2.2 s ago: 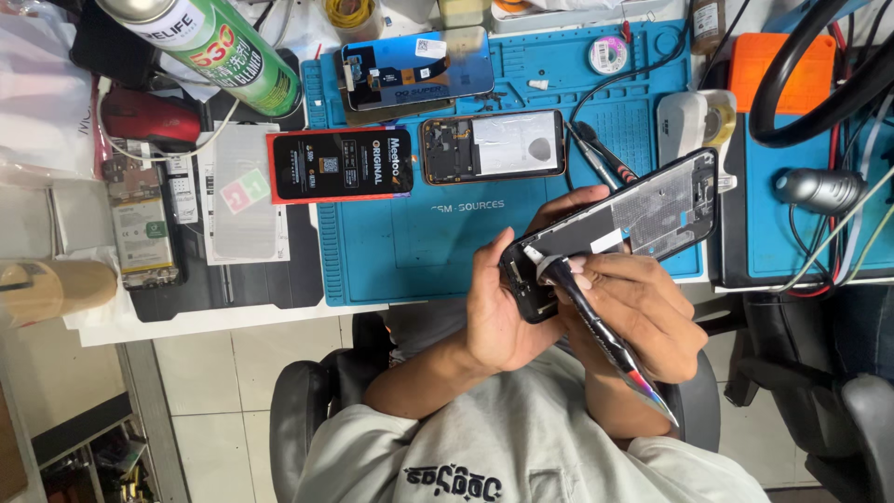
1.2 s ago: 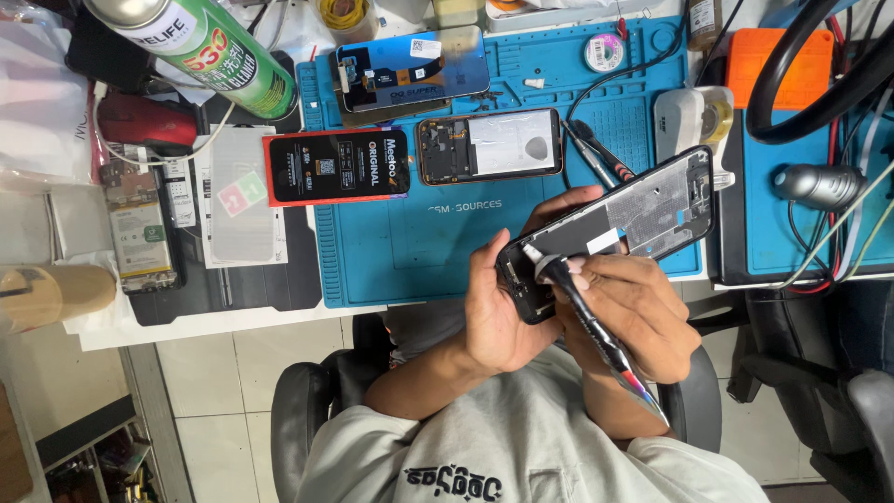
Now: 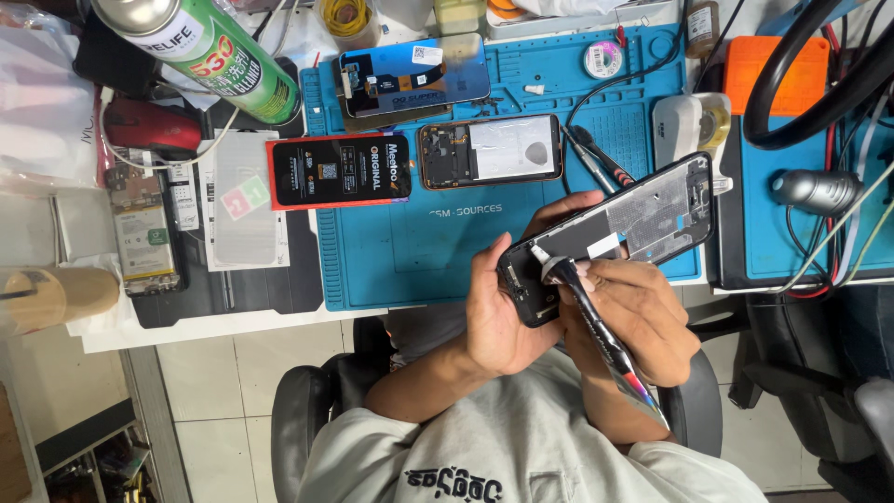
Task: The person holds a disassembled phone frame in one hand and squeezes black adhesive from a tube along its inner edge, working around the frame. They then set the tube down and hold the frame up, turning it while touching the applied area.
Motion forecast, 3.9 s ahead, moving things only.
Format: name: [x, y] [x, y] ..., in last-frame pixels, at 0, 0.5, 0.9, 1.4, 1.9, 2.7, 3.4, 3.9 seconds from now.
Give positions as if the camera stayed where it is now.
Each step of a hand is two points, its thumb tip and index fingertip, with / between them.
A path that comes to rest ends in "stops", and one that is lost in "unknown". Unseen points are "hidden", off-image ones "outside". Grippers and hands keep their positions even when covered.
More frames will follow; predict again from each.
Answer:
black adhesive tube with rainbow end: [599, 333] [610, 324] [613, 324] [611, 324] [612, 324] [620, 319] stops
right hand: [562, 279]/[587, 286] [573, 274]/[594, 279] [573, 266]/[596, 273] [571, 266]/[595, 275] [575, 269]/[595, 278] [582, 259]/[603, 276] stops

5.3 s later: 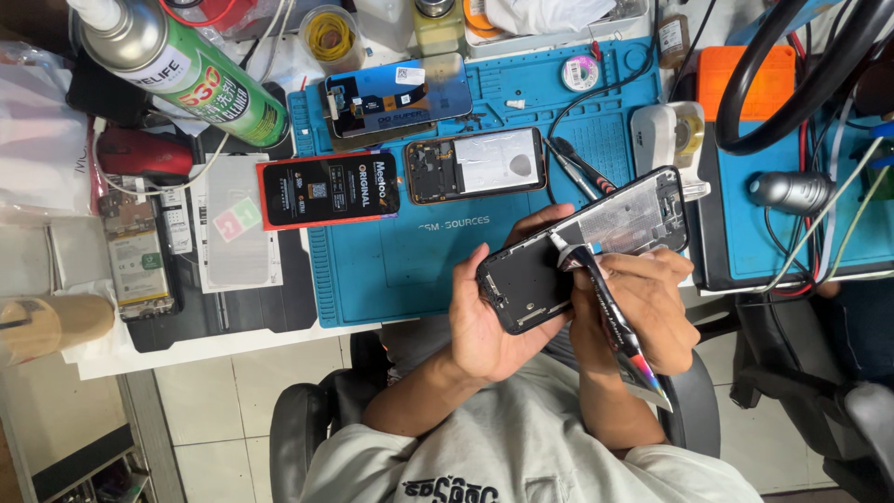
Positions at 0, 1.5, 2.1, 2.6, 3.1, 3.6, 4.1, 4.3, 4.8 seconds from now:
black and silver phone frame: [583, 250] [581, 254] [579, 258] [576, 263] [575, 266] [571, 268] [566, 269] stops
black adhesive tube with rainbow end: [616, 320] [623, 318] [623, 320] [629, 325] [632, 326] [625, 329] [628, 323] [634, 320] [625, 326]
left hand: [476, 243]/[561, 216] [472, 241]/[560, 219] [469, 245]/[556, 216] [466, 249]/[554, 227] [466, 252]/[555, 224] [461, 255]/[549, 231] [458, 254]/[547, 228] stops
right hand: [577, 261]/[592, 279] [587, 260]/[605, 277] [588, 264]/[607, 282] [590, 265]/[609, 283] [597, 264]/[615, 284] [586, 272]/[608, 286] [591, 264]/[613, 282] [599, 259]/[617, 279] [584, 270]/[610, 282]

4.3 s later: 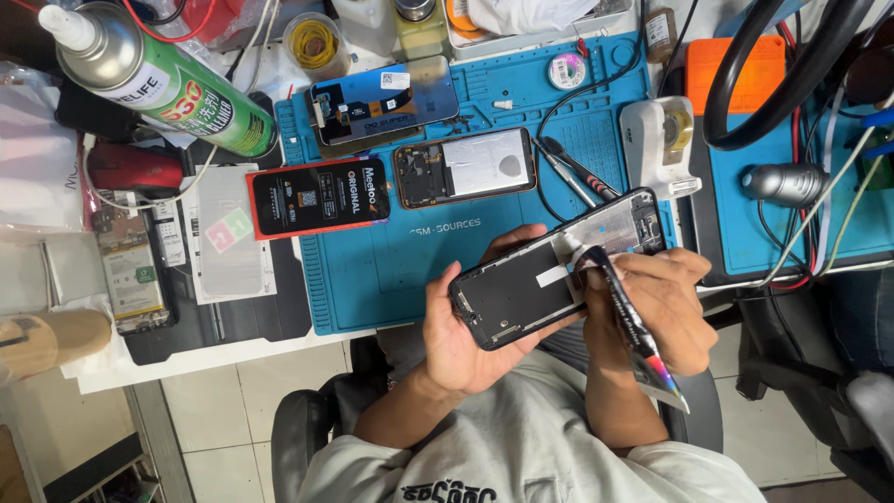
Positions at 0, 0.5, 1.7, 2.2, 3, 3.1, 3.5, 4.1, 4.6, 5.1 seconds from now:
right hand: [592, 258]/[610, 278] [578, 270]/[603, 282] [585, 273]/[608, 284] [586, 268]/[611, 279] [590, 272]/[612, 280] [590, 265]/[613, 279] stops

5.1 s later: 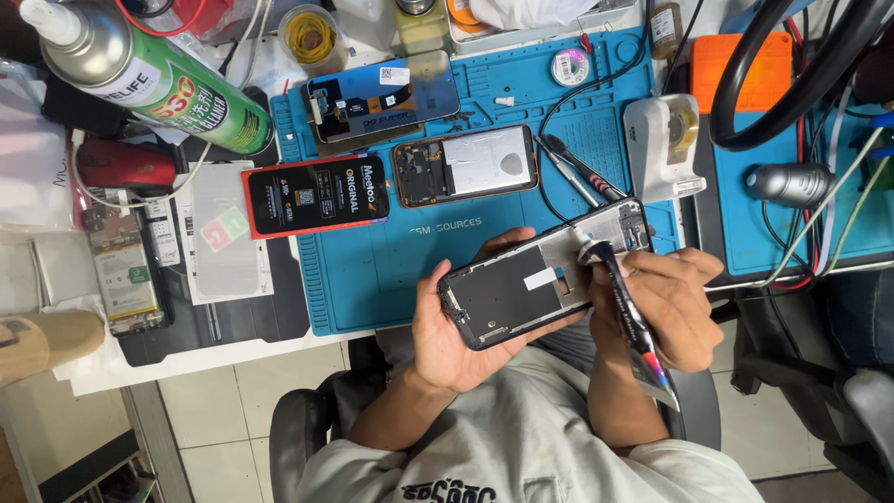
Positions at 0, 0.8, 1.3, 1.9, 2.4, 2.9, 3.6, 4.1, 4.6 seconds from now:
black and silver phone frame: [546, 274] [546, 274] [545, 277] [546, 285] [541, 274] [539, 286] [565, 305] stops
black adhesive tube with rainbow end: [630, 316] [631, 317] [633, 317] [760, 309] [728, 271] [719, 260] [690, 292] [678, 292] [678, 299]
left hand: [438, 255]/[530, 228] [439, 257]/[532, 230] [438, 258]/[531, 231] [435, 289]/[542, 233] [464, 257]/[546, 227] [478, 246]/[575, 223] [515, 281]/[589, 242] [522, 284]/[590, 232] [521, 285]/[587, 243]
right hand: [595, 262]/[618, 276] [600, 262]/[620, 275] [600, 260]/[622, 277] [723, 314]/[764, 266] [753, 273]/[719, 237] [708, 280]/[707, 235] [636, 287]/[640, 255] [621, 282]/[632, 246] [620, 296]/[631, 252]

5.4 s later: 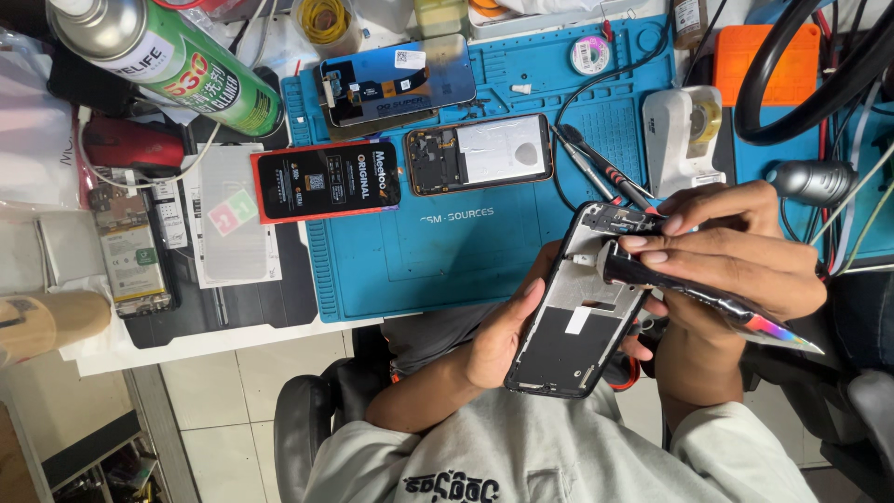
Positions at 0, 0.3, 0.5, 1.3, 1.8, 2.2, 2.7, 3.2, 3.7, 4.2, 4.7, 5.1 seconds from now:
left hand: [537, 279]/[602, 233] [537, 276]/[604, 239] [537, 277]/[605, 240] [536, 278]/[605, 242] [536, 278]/[605, 250] [535, 279]/[606, 253] [536, 278]/[612, 266] [537, 278]/[612, 266] [536, 280]/[615, 267] [535, 281]/[613, 268] [535, 281]/[614, 273] [535, 281]/[616, 265]
right hand: [629, 275]/[651, 240] [633, 286]/[652, 241] [633, 293]/[649, 250] [638, 261]/[657, 238] [635, 257]/[657, 241] [635, 273]/[656, 252] [639, 260]/[660, 240] [640, 253]/[664, 238] [640, 242]/[663, 232] [646, 239]/[675, 223] [640, 232]/[674, 221] [645, 235]/[682, 225]

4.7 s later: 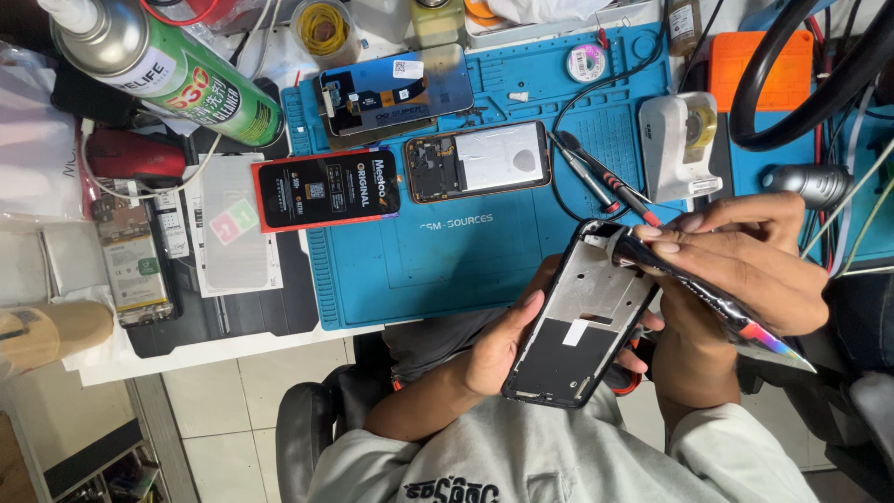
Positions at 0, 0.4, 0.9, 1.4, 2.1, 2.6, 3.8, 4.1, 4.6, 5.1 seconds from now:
black and silver phone frame: [581, 313] [583, 312] [581, 313] [579, 312] [564, 269] [570, 276] stops
black adhesive tube with rainbow end: [701, 291] [704, 290] [699, 294] [699, 291] [686, 316] [636, 304] [619, 305] stops
left hand: [535, 287]/[613, 278] [535, 286]/[615, 269] [536, 287]/[611, 272] [535, 284]/[610, 266] [504, 245]/[556, 178] [498, 251]/[552, 203] [502, 259]/[556, 209] stops
right hand: [638, 237]/[672, 226] [644, 240]/[680, 230] [634, 238]/[671, 226] [635, 238]/[669, 232] [641, 300]/[667, 273] [582, 263]/[616, 244] [570, 272]/[590, 264] stops

